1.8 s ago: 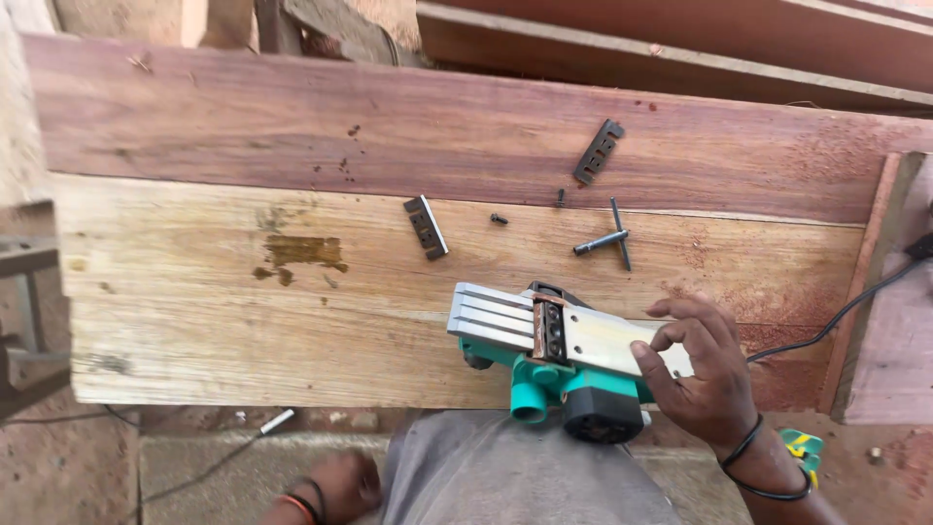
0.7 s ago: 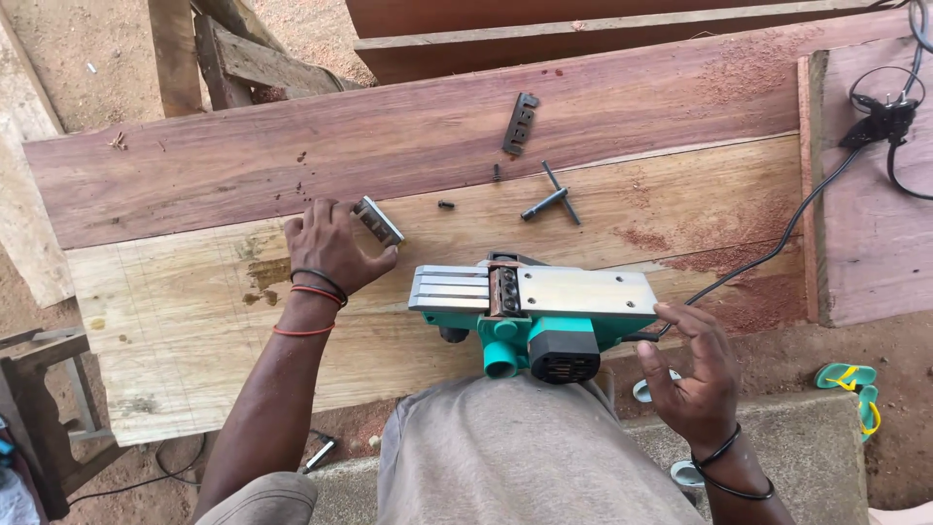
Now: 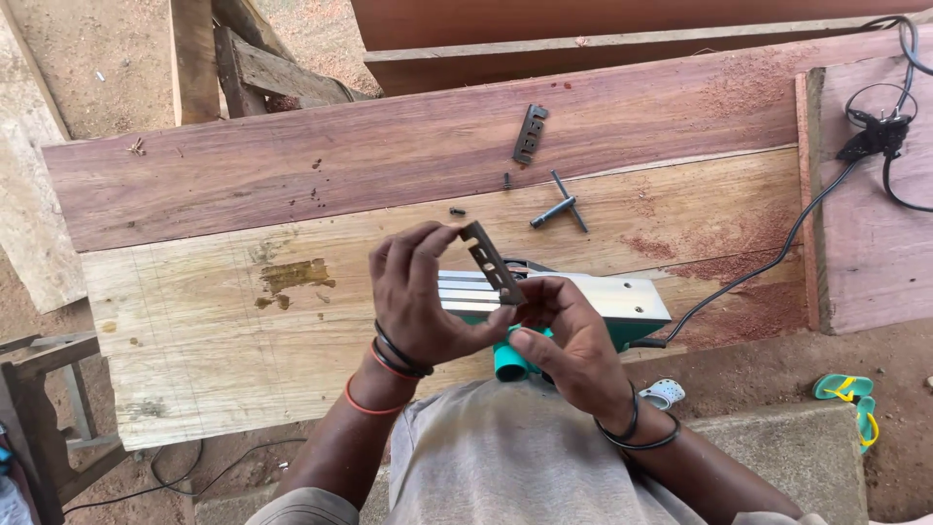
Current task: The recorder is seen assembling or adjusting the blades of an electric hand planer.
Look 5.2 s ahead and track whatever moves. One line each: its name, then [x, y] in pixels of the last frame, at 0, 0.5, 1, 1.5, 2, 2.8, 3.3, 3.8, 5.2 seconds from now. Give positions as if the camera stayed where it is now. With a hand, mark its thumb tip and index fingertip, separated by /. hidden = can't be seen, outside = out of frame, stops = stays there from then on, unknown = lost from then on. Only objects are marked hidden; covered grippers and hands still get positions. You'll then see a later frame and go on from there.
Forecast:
slotted planer blade with a shiny edge: [491, 262] [533, 258] [603, 318] [606, 356] [598, 338] [561, 313] [556, 304] [550, 284] [536, 256]
left hand: [505, 296]/[454, 228] [517, 326]/[456, 234] [499, 377]/[487, 241] [511, 376]/[547, 265] [500, 377]/[534, 265] [483, 374]/[515, 261] [483, 369]/[523, 269] [495, 356]/[519, 265] [497, 331]/[507, 247]
right hand: [520, 332]/[519, 289] [561, 283]/[555, 279] [595, 282]/[583, 280] [536, 295]/[518, 295] [523, 297]/[503, 296] [567, 271]/[556, 255] [578, 288]/[578, 264] [572, 289]/[573, 264] [535, 312]/[539, 290]

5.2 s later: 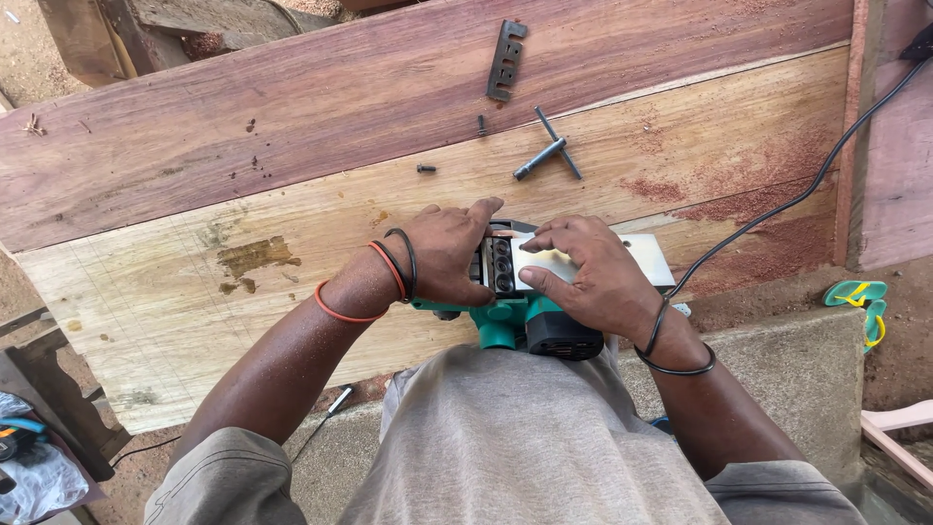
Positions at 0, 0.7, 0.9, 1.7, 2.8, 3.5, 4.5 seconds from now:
left hand: [487, 300]/[492, 199] [492, 303]/[496, 209] [491, 302]/[495, 217] [485, 304]/[477, 235] [490, 305]/[487, 240] [489, 307]/[487, 242] [494, 305]/[500, 241]
right hand: [526, 277]/[532, 249] [511, 295]/[508, 271] [511, 296]/[508, 271] [510, 300]/[506, 275] stops

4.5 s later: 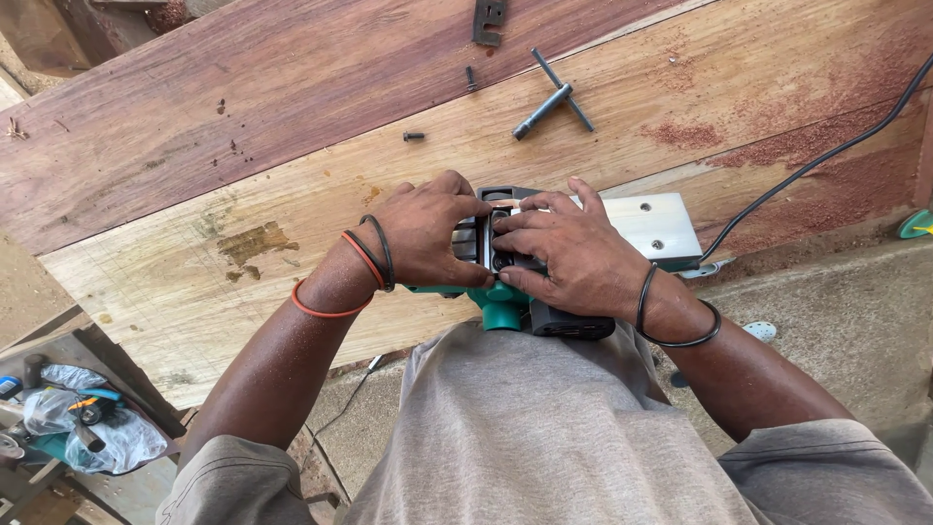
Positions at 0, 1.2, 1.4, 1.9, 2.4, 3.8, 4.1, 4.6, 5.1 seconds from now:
left hand: [488, 288]/[493, 212] [487, 290]/[487, 215] [487, 289]/[490, 214] [485, 290]/[487, 215] [485, 290]/[486, 215] [467, 310]/[479, 251] [471, 310]/[487, 260] [473, 307]/[486, 261] [473, 301]/[486, 259]
right hand: [508, 282]/[499, 252] [506, 284]/[499, 255] [504, 283]/[499, 255] [505, 285]/[501, 256] [507, 286]/[502, 256] [499, 285]/[497, 229] stops

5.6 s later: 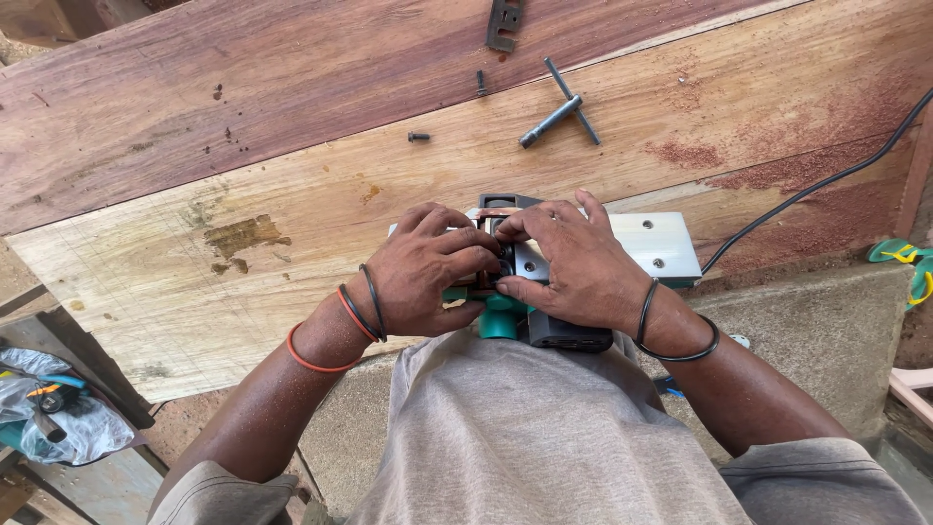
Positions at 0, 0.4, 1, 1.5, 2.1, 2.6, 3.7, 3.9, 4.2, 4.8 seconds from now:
right hand: [504, 289]/[505, 228] [501, 287]/[506, 224] [499, 225]/[502, 213] [494, 227]/[503, 214] [494, 221]/[501, 213] stops

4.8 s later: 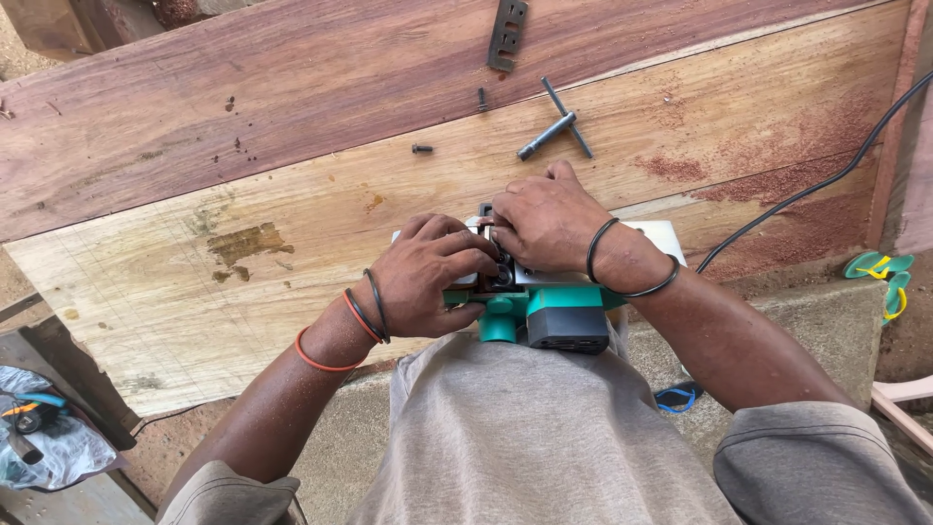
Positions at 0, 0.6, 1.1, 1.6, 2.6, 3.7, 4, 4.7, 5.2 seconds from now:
right hand: [497, 233]/[508, 228] [499, 234]/[511, 229] [496, 231]/[508, 228] [509, 280]/[513, 266] [508, 284]/[517, 274] [511, 293]/[510, 272] [512, 292]/[510, 274] [507, 283]/[508, 274] [505, 283]/[513, 274]

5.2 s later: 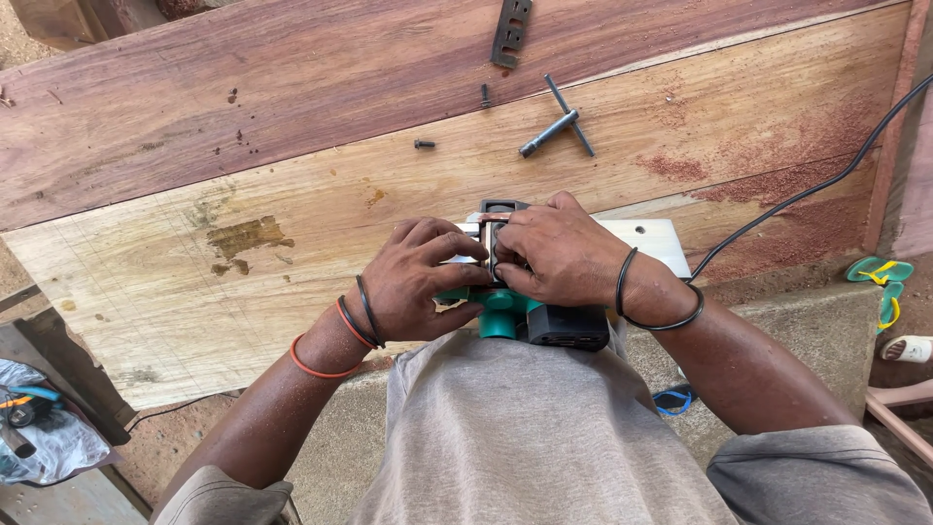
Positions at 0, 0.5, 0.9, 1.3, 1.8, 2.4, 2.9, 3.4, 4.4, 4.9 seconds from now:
left hand: [478, 311]/[493, 279] [497, 293]/[487, 224] [495, 286]/[487, 221] [495, 288]/[491, 239] [493, 289]/[490, 239] [492, 291]/[490, 239] [491, 292]/[489, 240] [484, 297]/[484, 231] [478, 297]/[476, 242] [478, 298]/[476, 244]

